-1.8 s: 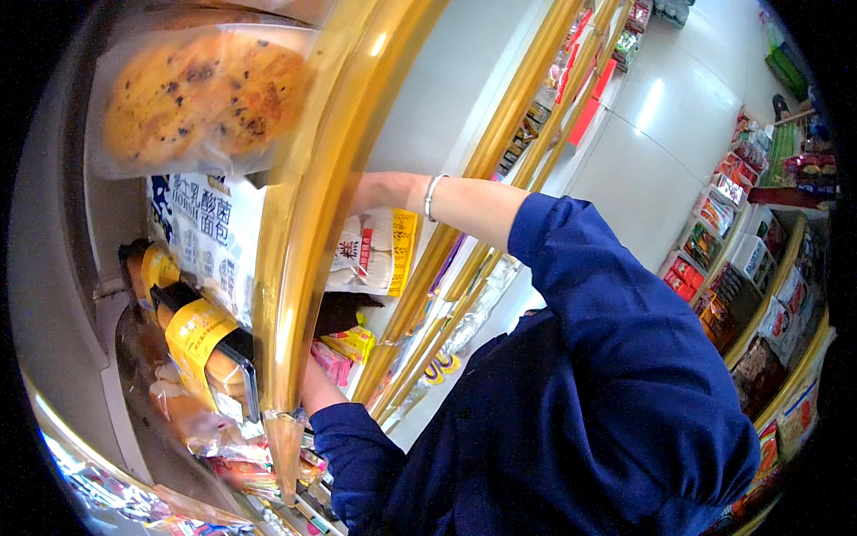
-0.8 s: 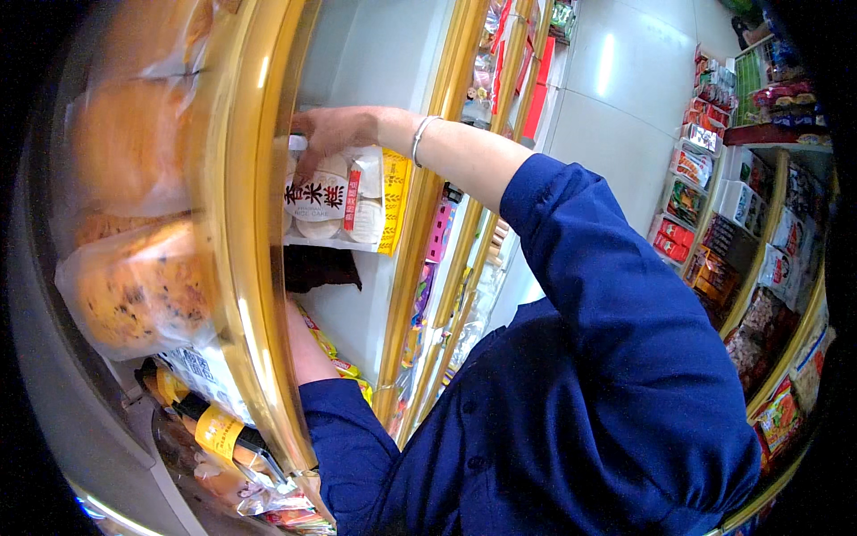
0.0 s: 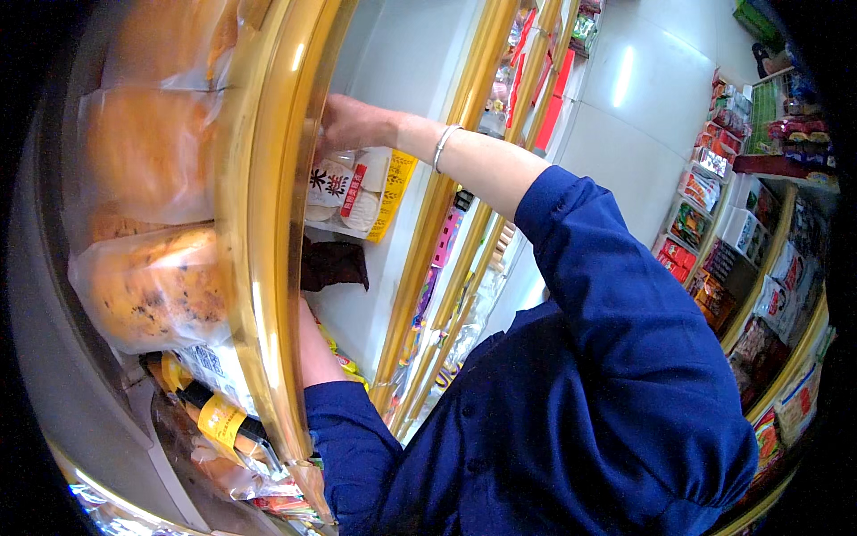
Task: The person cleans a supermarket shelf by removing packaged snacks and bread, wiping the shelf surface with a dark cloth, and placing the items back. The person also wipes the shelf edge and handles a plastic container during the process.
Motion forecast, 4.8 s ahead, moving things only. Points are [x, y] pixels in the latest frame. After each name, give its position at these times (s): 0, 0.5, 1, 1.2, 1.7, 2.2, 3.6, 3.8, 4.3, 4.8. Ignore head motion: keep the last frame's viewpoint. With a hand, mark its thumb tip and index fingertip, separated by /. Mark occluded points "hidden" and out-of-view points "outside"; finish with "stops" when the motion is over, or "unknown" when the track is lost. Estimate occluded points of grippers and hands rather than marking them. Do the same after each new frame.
dark brown cloth: [332, 264] [334, 268] [351, 371] [387, 418] [470, 481] [496, 472] [371, 269] [365, 313] [329, 245] [332, 206]
yellow Nabati wafer packs: [348, 364] [348, 364] [348, 364] [348, 364] [348, 364] [337, 364] [341, 392] stops
left hand: [236, 258]/[248, 232] [230, 265]/[241, 238] [279, 394]/[280, 359] [354, 431]/[348, 396] [442, 491]/[448, 473] [474, 483]/[477, 468] [493, 441]/[496, 428] [489, 434]/[491, 423] [505, 434]/[508, 424] [517, 427]/[519, 417]
right hand: [309, 169]/[286, 106] [310, 162]/[295, 118] [380, 133]/[371, 99] [441, 203]/[432, 183] [362, 382]/[348, 348] [340, 372]/[320, 340] [390, 266]/[351, 264] [380, 319]/[356, 306] [301, 261]/[286, 247] [333, 208]/[319, 190]

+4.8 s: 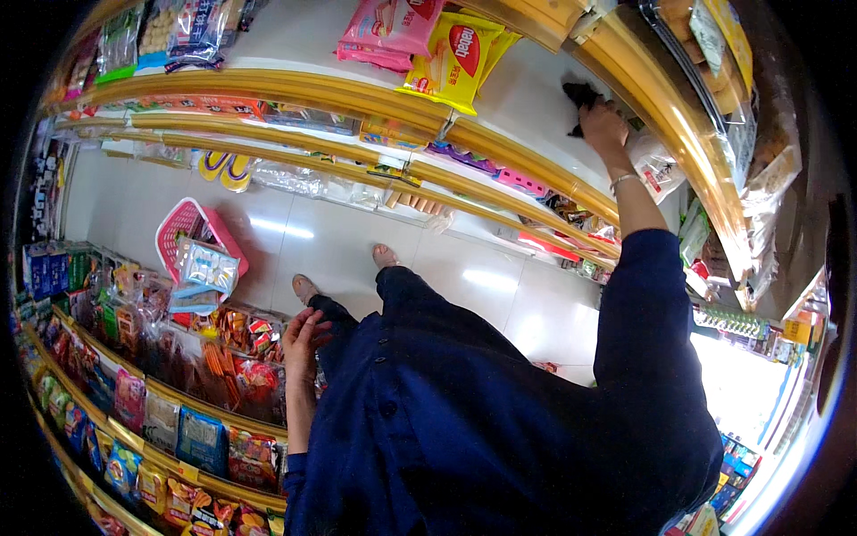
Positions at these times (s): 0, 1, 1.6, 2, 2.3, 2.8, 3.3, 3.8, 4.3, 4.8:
dark brown cloth: [581, 102] [554, 37] [531, 17] [591, 93] [495, 151] [201, 339] [239, 367] [226, 325] [225, 332] [222, 375]
light blue rice cake packs: [205, 271] [205, 271] [205, 271] [205, 271] [205, 271] [205, 271] [205, 271] [211, 273] [199, 296] [188, 326]
left hand: [312, 317]/[313, 309] [402, 238]/[396, 223] [381, 273]/[375, 262] [346, 281]/[342, 269] [306, 276]/[306, 262] [186, 337]/[201, 305] [220, 354]/[223, 350] [211, 310]/[212, 320] [210, 312]/[212, 317] [208, 349]/[215, 347]
right hand: [586, 107]/[598, 99] [564, 35]/[561, 24] [528, 15]/[524, 2] [610, 76]/[601, 69] [526, 109]/[500, 99] [204, 347]/[187, 333] [228, 282]/[228, 264] [217, 261]/[216, 244] [193, 283]/[195, 281] [191, 325]/[188, 320]

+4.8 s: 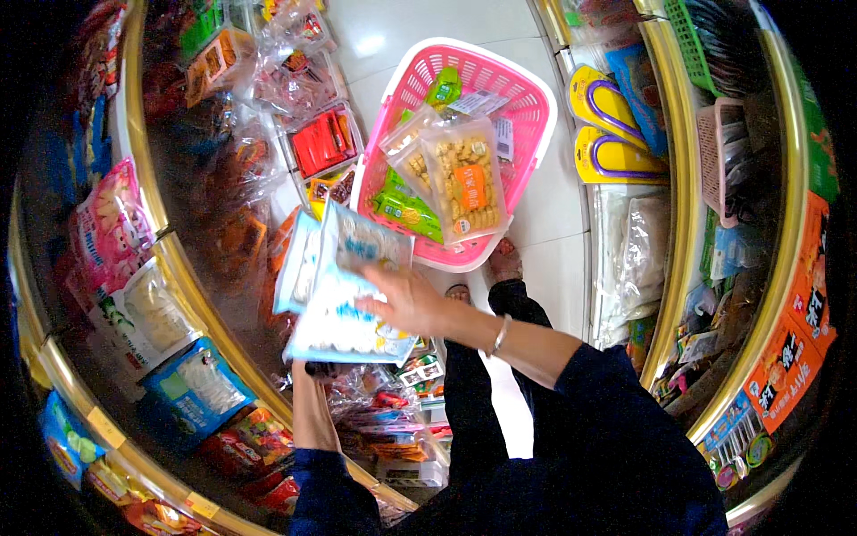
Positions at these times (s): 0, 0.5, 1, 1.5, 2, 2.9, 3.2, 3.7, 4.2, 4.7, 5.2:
dark brown cloth: [321, 368] [404, 470] outside outside outside outside outside [646, 535] outside [649, 530] outside
light blue rice cake packs: [351, 292] [497, 526] outside outside outside outside outside [648, 534] [654, 535] outside outside
left hand: [330, 310]/[334, 295] [430, 453]/[457, 420] outside/[581, 521] outside outside outside outside/[675, 530] outside/[682, 533] outside/[681, 535] outside/[685, 528] outside
right hand: [360, 303]/[356, 272] outside outside outside outside outside outside outside outside outside outside

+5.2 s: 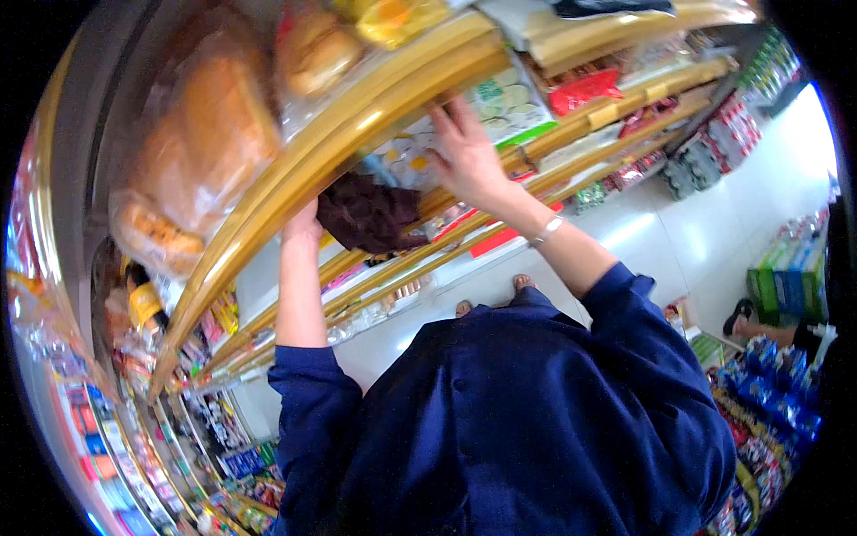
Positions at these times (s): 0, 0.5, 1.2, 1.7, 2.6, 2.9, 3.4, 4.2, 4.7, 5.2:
dark brown cloth: [368, 214] [297, 293] [316, 248] [330, 241] [337, 367] [329, 396] [324, 463] [343, 429] [343, 418] [343, 431]
white and yellow rice cake packs: [320, 221] [316, 220] [345, 201] [353, 197] [336, 199] stops
left hand: [326, 168]/[323, 155] [268, 250]/[264, 233] [290, 181]/[284, 165] [305, 179]/[301, 163] [296, 361]/[301, 348] [318, 403]/[320, 391] [324, 462]/[324, 450] [339, 431]/[341, 431] [337, 415]/[338, 413] [335, 429]/[341, 425]
right hand: [434, 152]/[432, 103] [324, 208]/[330, 160] [324, 175]/[344, 136] [336, 146]/[336, 131] [345, 365]/[341, 342] [321, 387]/[312, 374] [321, 468]/[307, 458] [317, 402]/[313, 392] [329, 402]/[323, 396] [320, 421]/[323, 414]

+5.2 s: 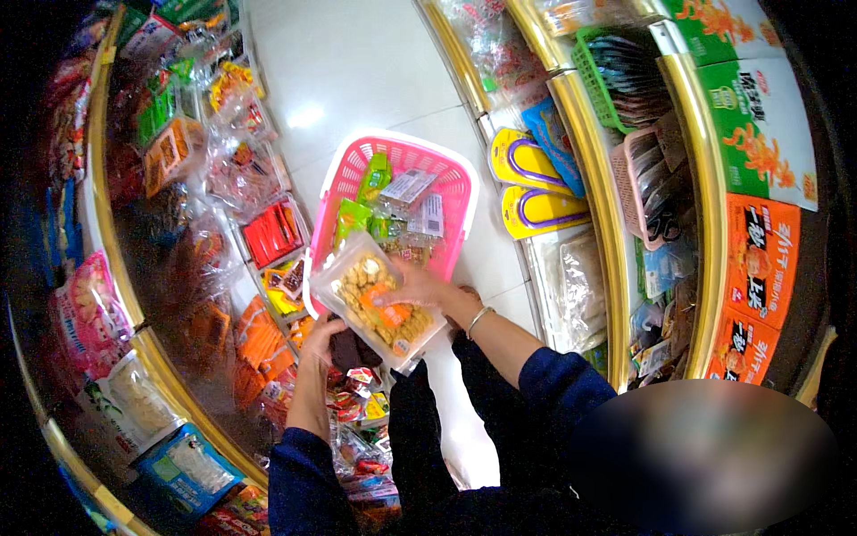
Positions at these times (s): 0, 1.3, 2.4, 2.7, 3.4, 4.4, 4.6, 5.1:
dark brown cloth: [351, 348] outside [703, 520] [701, 509] [693, 529] stops
clear biscuit bags with orange labels: [379, 301] outside outside [684, 531] outside [690, 527] stops
left hand: [347, 323]/[345, 302] outside/[613, 510] [716, 523]/[727, 509] [715, 511]/[726, 497] [691, 533]/[704, 516] stops
right hand: [375, 305]/[373, 264] outside/[620, 530] outside outside/[703, 531] outside [680, 534]/[675, 532] stops

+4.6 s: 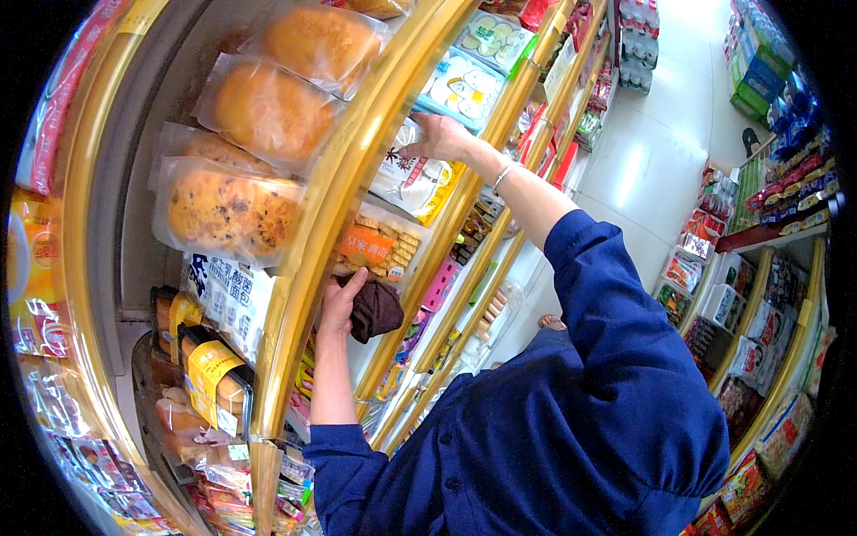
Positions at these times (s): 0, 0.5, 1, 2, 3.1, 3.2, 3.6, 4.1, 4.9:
dark brown cloth: [375, 310] [376, 308] [379, 305] [383, 407] [452, 491] [457, 487] [459, 483] [452, 481] [470, 491]
yellow Nabati wafer packs: [320, 392] [320, 392] [320, 392] [320, 392] [320, 392] [320, 392] [320, 392] [320, 392] [331, 359]
left hand: [364, 270]/[351, 254] [366, 269]/[357, 256] [370, 268]/[361, 256] [343, 388]/[356, 374] [428, 498]/[430, 491] [434, 493]/[435, 486] [437, 489]/[439, 481] [430, 485]/[433, 477] [446, 501]/[449, 491]
right hand: [404, 152]/[415, 122] [413, 145]/[423, 114] [402, 187]/[402, 132] [419, 314]/[395, 292] [238, 403]/[190, 384] [235, 396]/[183, 375] [270, 437]/[236, 434] [328, 370]/[317, 319] [317, 339]/[302, 329]

